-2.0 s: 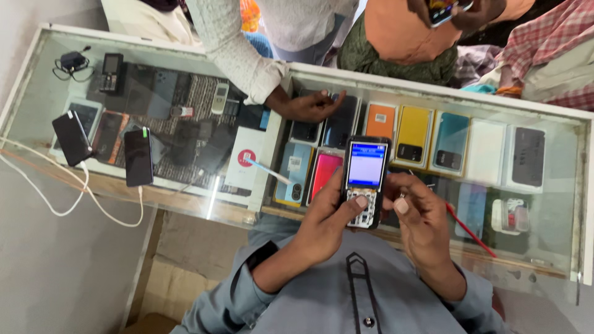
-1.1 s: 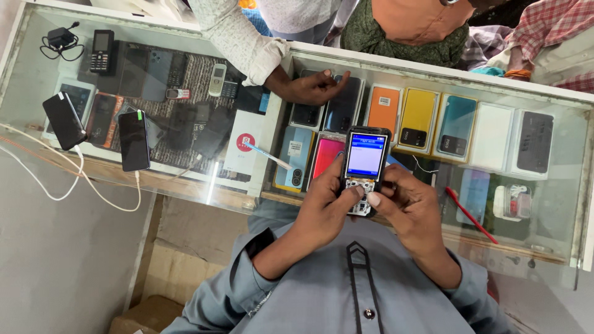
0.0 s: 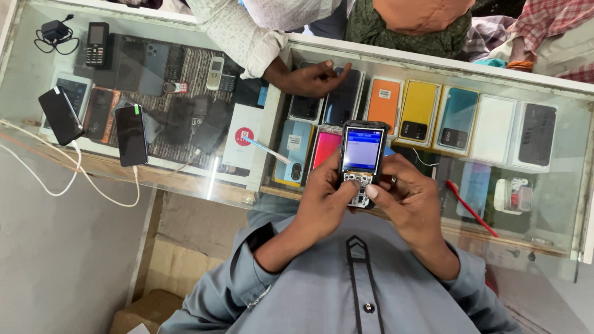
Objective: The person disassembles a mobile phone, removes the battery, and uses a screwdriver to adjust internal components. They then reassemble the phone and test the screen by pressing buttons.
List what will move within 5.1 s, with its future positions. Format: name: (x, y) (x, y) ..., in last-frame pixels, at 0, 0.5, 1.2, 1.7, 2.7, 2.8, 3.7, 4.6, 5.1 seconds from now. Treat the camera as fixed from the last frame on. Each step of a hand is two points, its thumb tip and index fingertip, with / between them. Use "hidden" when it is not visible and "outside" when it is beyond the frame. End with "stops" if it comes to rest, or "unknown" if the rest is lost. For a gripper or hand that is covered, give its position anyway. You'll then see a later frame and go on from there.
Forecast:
black keypad phone without cover: (361, 165) (361, 165) (367, 162) (363, 164) (344, 176) stops
white keypad dome sheet: (358, 190) (357, 189) (370, 187) (364, 188) (344, 190) stops
left hand: (358, 180)/(368, 160) (355, 179)/(367, 159) (364, 175)/(375, 160) (358, 174)/(367, 156) (341, 185)/(341, 179) (341, 186)/(341, 180) (341, 185)/(340, 181) (342, 195)/(339, 176) (341, 192)/(340, 175)
right hand: (369, 188)/(369, 174) (368, 189)/(369, 176) (381, 181)/(379, 167) (373, 183)/(370, 171) (349, 188)/(348, 187) stops

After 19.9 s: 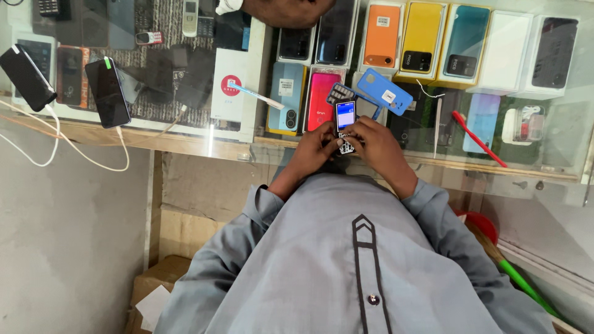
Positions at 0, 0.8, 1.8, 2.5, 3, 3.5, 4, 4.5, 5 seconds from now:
black keypad phone without cover: (346, 127) (345, 126) (347, 124) (346, 124) (346, 124) (348, 125) (344, 123) (341, 120) (353, 109)
white keypad dome sheet: (346, 145) (346, 143) (347, 141) (348, 139) (347, 141) (346, 143) (378, 133) (412, 121) (412, 121)
left hand: (342, 142)/(339, 130) (342, 142)/(339, 128) (343, 140)/(339, 126) (342, 140)/(342, 123) (342, 142)/(344, 124) (341, 140)/(341, 130) (339, 135)/(339, 131) (336, 133)/(338, 125) (345, 126)/(350, 117)
right hand: (344, 140)/(348, 133) (344, 135)/(348, 131) (346, 135)/(346, 129) (345, 135)/(345, 131) (344, 134)/(344, 129) (345, 137)/(348, 132) (359, 154)/(351, 146) (424, 127)/(431, 115) (432, 156)/(444, 143)

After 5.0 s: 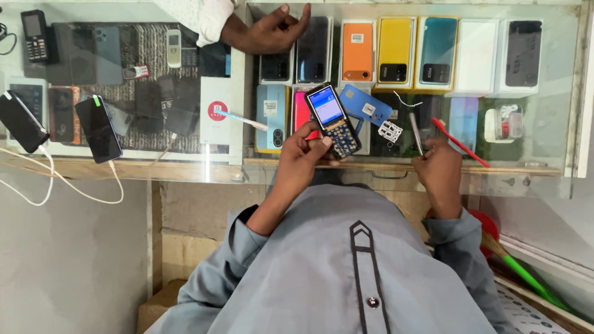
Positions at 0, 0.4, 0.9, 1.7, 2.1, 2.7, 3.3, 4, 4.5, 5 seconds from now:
black keypad phone without cover: (333, 122) (350, 120) (350, 114) (345, 114) (343, 115) (344, 114) (342, 115) (342, 115) (344, 117) (349, 121)
metal tweezers: (419, 141) (494, 146) (431, 178) (411, 172) (410, 171) (411, 167) (409, 168) (410, 165) (430, 154) (432, 152)
left hand: (328, 139)/(332, 129) (339, 143)/(347, 125) (339, 143)/(348, 117) (335, 148)/(338, 114) (335, 147)/(338, 116) (336, 146)/(339, 115) (334, 147)/(338, 116) (334, 147)/(338, 116) (337, 149)/(340, 118) (339, 151)/(343, 119)
right hand: (419, 158)/(428, 144) (458, 143)/(468, 140) (387, 168)/(394, 157) (375, 163)/(382, 155) (376, 161)/(382, 155) (377, 161)/(384, 153) (374, 160)/(381, 153) (375, 159)/(382, 154) (399, 145)/(406, 138) (399, 141)/(403, 139)

